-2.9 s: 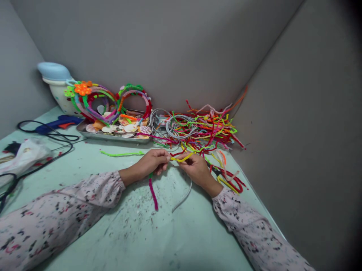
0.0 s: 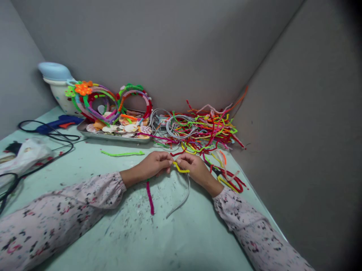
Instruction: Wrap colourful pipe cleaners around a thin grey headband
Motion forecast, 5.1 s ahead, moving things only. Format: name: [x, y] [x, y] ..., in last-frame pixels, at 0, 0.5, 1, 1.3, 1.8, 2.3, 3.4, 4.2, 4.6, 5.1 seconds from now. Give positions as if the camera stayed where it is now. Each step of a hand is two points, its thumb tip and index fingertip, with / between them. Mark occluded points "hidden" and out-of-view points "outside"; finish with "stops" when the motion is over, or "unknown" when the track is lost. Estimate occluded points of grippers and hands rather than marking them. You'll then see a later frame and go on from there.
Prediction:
yellow pipe cleaner: [179, 169] [178, 173] [176, 175] [176, 174] [176, 174] [177, 171] [179, 169] [174, 164] [174, 161] [176, 156]
left hand: [174, 163]/[173, 166] [173, 163]/[173, 163] [173, 163]/[171, 163] [172, 163]/[171, 163] [172, 163]/[171, 163] [173, 161]/[171, 162] [173, 159]/[170, 162] [172, 163]/[170, 164] [172, 159]/[169, 161] [171, 156]/[168, 157]
right hand: [178, 161]/[176, 164] [176, 163]/[176, 165] [176, 164]/[174, 167] [176, 165]/[172, 165] [176, 166]/[174, 165] [181, 160]/[176, 162] [177, 163]/[174, 161] [181, 166]/[175, 165] [179, 164]/[176, 160] [182, 152]/[181, 162]

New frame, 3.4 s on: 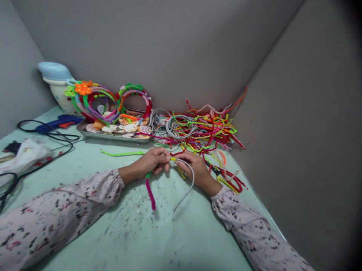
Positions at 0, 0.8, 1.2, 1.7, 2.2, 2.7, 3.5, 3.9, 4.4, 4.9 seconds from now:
yellow pipe cleaner: [179, 168] [174, 163] [174, 160] [176, 155] [178, 155] [180, 152] [181, 153] [182, 155] stops
right hand: [177, 162]/[174, 160] [180, 165]/[175, 164] [179, 163]/[175, 159] [182, 151]/[181, 161] [178, 156]/[176, 162] [179, 157]/[176, 159] [178, 160]/[176, 161] stops

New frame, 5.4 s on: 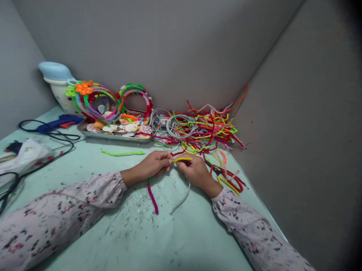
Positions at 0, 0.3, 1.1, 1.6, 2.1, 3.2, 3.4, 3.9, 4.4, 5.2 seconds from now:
yellow pipe cleaner: [182, 158] [181, 157] [180, 165] [183, 161] [184, 166] [179, 171] [180, 170] [175, 162] [175, 162] [178, 160]
right hand: [180, 163]/[172, 162] [178, 163]/[173, 161] [177, 165]/[172, 163] [180, 160]/[178, 159] [178, 161]/[178, 163] [178, 163]/[176, 164] [179, 163]/[176, 163] [180, 164]/[176, 163] [180, 166]/[176, 163] [188, 152]/[185, 151]

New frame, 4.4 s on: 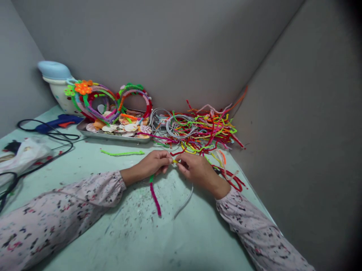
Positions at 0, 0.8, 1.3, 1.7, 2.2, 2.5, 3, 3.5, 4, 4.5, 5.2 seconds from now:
yellow pipe cleaner: [175, 162] [178, 160] [175, 158] [175, 159] [175, 160] [175, 160] [179, 152] [179, 154] stops
left hand: [173, 161]/[170, 165] [171, 156]/[169, 160] [172, 157]/[170, 161] [171, 158]/[170, 163] [173, 159]/[171, 163] [173, 159]/[170, 162] [171, 154]/[170, 156] [172, 156]/[171, 159] stops
right hand: [179, 165]/[176, 162] [187, 152]/[184, 150] [178, 161]/[176, 158] [180, 161]/[177, 159] [181, 163]/[176, 161] [181, 162]/[176, 160] [189, 148]/[184, 155] [180, 157]/[177, 161] stops

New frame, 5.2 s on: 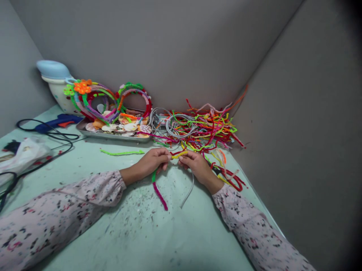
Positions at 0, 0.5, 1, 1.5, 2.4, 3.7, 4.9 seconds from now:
yellow pipe cleaner: [179, 154] [179, 154] [178, 158] [178, 158] [178, 162] [177, 165] [177, 161]

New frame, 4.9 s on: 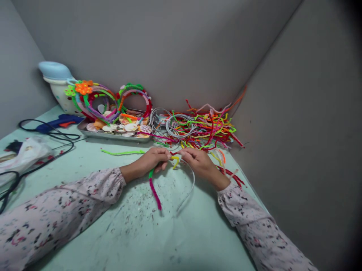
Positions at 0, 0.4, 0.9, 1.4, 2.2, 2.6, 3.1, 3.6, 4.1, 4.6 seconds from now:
right hand: [182, 154]/[176, 155] [178, 159]/[175, 154] [178, 158]/[174, 156] [179, 161]/[175, 159] [178, 162]/[174, 160] [178, 162]/[175, 159] [178, 157]/[177, 160] [178, 157]/[176, 163] [178, 158]/[174, 160] [178, 159]/[175, 160]

